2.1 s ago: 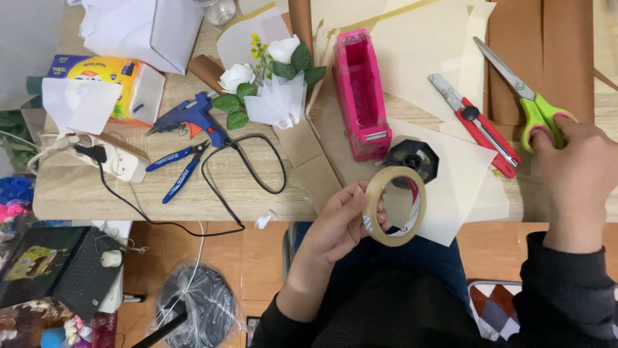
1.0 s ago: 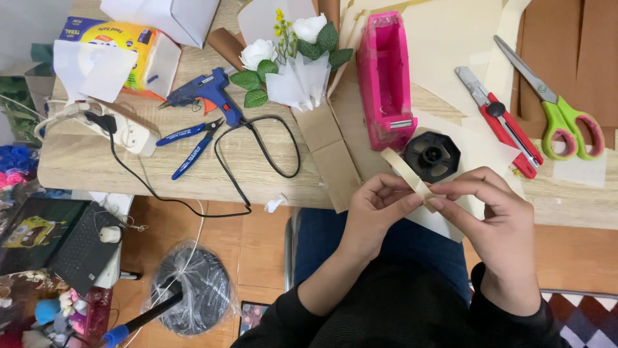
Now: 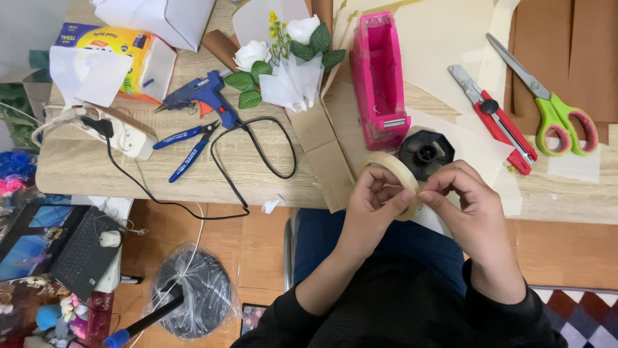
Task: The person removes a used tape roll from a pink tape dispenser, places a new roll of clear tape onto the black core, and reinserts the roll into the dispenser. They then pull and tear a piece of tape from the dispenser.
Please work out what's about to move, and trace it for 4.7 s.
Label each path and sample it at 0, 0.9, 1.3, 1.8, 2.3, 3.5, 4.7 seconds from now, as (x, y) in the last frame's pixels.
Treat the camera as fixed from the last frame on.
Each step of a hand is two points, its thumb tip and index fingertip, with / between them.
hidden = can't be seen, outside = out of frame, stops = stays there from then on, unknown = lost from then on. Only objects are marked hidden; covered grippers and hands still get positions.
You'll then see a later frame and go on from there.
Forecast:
roll of clear tape: (392, 186) (392, 184) (370, 178) (373, 171) (391, 178) (414, 188) (412, 186)
black octagonal tape core: (426, 154) (426, 154) (426, 154) (435, 190) (400, 184) (419, 196) (415, 198)
left hand: (410, 194)/(397, 184) (396, 188)/(396, 168) (366, 179)/(376, 159) (352, 172)/(368, 150) (365, 184)/(385, 166) (417, 213)/(410, 172) (422, 191)/(407, 175)
right hand: (421, 191)/(426, 193) (467, 174)/(461, 169) (419, 194)/(438, 133) (425, 222)/(444, 158) (385, 215)/(413, 160) (437, 186)/(428, 144) (434, 184)/(425, 164)

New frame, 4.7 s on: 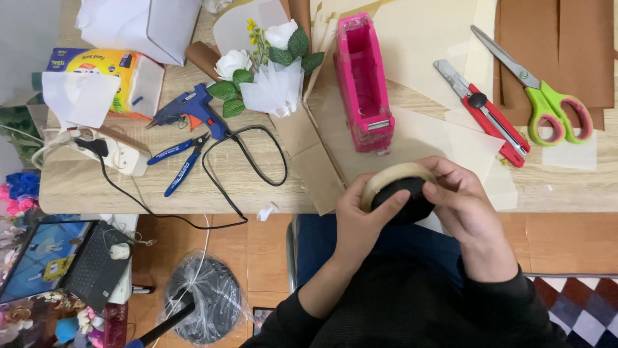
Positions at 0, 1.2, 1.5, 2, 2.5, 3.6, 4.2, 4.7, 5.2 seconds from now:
roll of clear tape: (399, 189) (395, 178) (403, 179) (398, 176) (402, 174) (406, 175) (418, 182) (430, 181) (431, 161)
black octagonal tape core: (403, 200) (406, 186) (414, 184) (407, 177) (409, 176) (414, 176) (426, 186) (439, 186) (430, 168)
left hand: (407, 194)/(393, 178) (367, 191)/(379, 166) (373, 184)/(388, 161) (395, 180)/(387, 155) (396, 180)/(387, 157) (411, 189)/(390, 157) (408, 190)/(408, 164) (410, 190)/(414, 159) (407, 173)/(404, 145)
right hand: (421, 186)/(412, 165) (388, 207)/(429, 156) (391, 201)/(429, 152) (393, 201)/(415, 146) (418, 181)/(421, 174) (429, 171)/(427, 174) (449, 189)/(437, 189) (468, 191)/(455, 152) (460, 162)/(450, 148)

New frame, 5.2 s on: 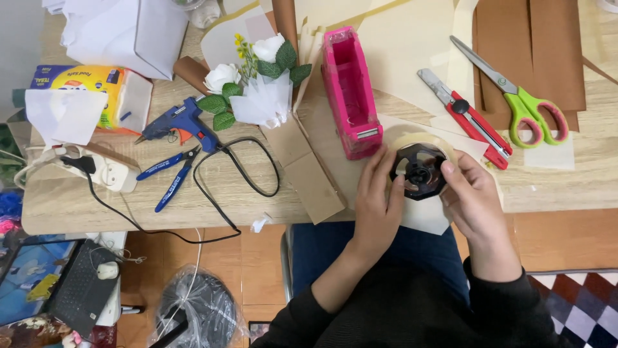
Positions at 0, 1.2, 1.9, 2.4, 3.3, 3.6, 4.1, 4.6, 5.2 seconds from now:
black octagonal tape core: (420, 171) (461, 177) (448, 179) (458, 185) (448, 180) (445, 191) (439, 195) (444, 194) (467, 193)
left hand: (398, 177)/(394, 150) (412, 176)/(423, 160) (440, 193)/(426, 162) (446, 202)/(435, 170) (435, 202)/(426, 172) (411, 182)/(436, 165) (423, 187)/(439, 171) (434, 199)/(435, 179) (464, 209)/(442, 174)
right hand: (449, 164)/(438, 151) (474, 191)/(491, 156) (452, 196)/(479, 166) (459, 203)/(490, 168) (442, 190)/(467, 174) (446, 200)/(465, 181) (436, 208)/(455, 183) (464, 194)/(463, 194) (481, 181)/(453, 169)

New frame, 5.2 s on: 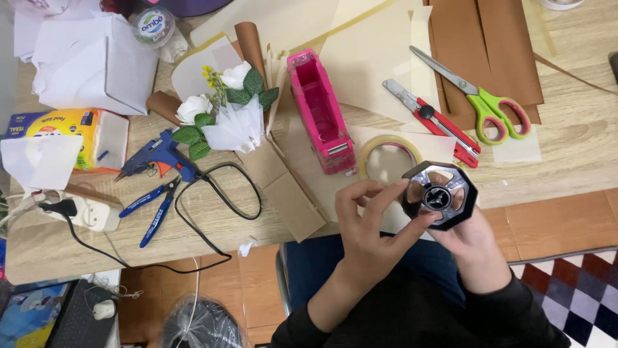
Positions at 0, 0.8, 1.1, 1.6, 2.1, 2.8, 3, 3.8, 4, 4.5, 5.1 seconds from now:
roll of clear tape: (390, 161) (390, 161) (389, 165) (392, 164) (388, 165) (390, 163) (391, 163) (394, 162) (395, 163) (391, 168) (406, 189)
black octagonal tape core: (438, 195) (441, 204) (492, 151) (398, 165) (389, 165) (393, 165) (394, 163) (396, 162) (398, 163) (391, 168) (405, 202)
left hand: (433, 213)/(406, 182) (441, 236)/(414, 192) (383, 194)/(363, 164) (399, 199)/(364, 158) (395, 200)/(360, 159) (403, 194)/(374, 155) (400, 192)/(374, 156) (411, 186)/(381, 147) (410, 187)/(380, 148) (395, 187)/(363, 152) (391, 203)/(380, 169)
right hand: (454, 181)/(427, 172) (438, 184)/(422, 186) (492, 150)/(501, 142) (405, 162)/(411, 162) (392, 162)/(398, 162) (397, 165)/(406, 130) (460, 138)/(457, 111) (415, 172)/(402, 144) (415, 174)/(404, 142) (408, 164)/(414, 148) (432, 202)/(433, 164)

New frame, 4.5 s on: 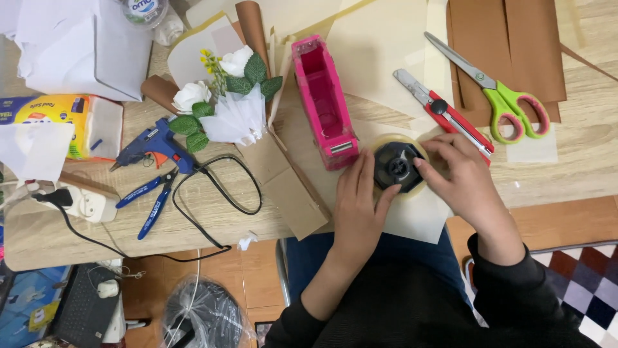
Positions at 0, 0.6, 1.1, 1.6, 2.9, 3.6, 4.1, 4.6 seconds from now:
roll of clear tape: (398, 167) (414, 194) (400, 189) (418, 179) (432, 181) (432, 189) (442, 175) (451, 181)
black octagonal tape core: (398, 167) (413, 207) (401, 199) (419, 181) (426, 180) (425, 187) (432, 174) (446, 181)
left hand: (401, 188)/(370, 151) (398, 210)/(387, 170) (361, 197)/(374, 179) (381, 196)/(383, 163) (427, 220)/(432, 207) (416, 180)/(416, 179) (403, 185)/(383, 153) (417, 198)/(409, 165)
right hand: (416, 163)/(423, 146) (441, 207)/(444, 167) (432, 211)/(436, 174) (448, 195)/(445, 163) (435, 175)/(433, 179) (433, 179)/(437, 181) (439, 172)/(456, 170) (444, 181)/(454, 182)

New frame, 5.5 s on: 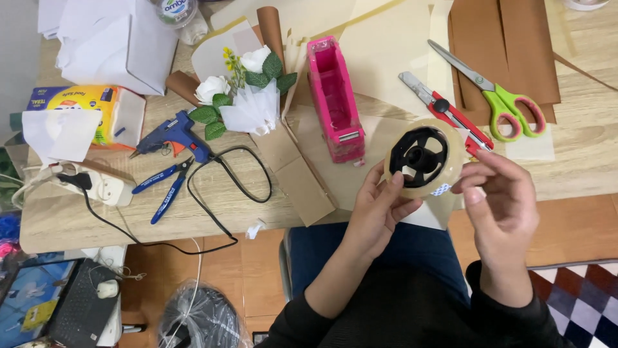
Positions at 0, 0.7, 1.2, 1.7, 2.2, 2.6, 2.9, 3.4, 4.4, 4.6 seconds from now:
roll of clear tape: (425, 159) (437, 174) (434, 178) (429, 174) (421, 177) (420, 176) (440, 187) (408, 170) (396, 167) (393, 166)
black octagonal tape core: (419, 158) (427, 173) (426, 179) (424, 174) (417, 178) (418, 177) (432, 184) (404, 168) (393, 167) (390, 166)
left hand: (400, 177)/(400, 159) (418, 197)/(423, 180) (425, 202)/(416, 165) (418, 200)/(403, 172) (418, 204)/(399, 173) (415, 200)/(405, 178) (417, 202)/(430, 193) (395, 190)/(392, 172) (397, 199)/(375, 172) (397, 198)/(375, 172)
right hand: (466, 187)/(477, 156) (454, 199)/(483, 175) (469, 200)/(477, 187) (481, 182)/(486, 183) (468, 176)/(474, 171) (475, 172)/(474, 174) (493, 189)/(494, 190) (471, 207)/(476, 206) (461, 184)/(469, 160) (450, 181)/(465, 168)

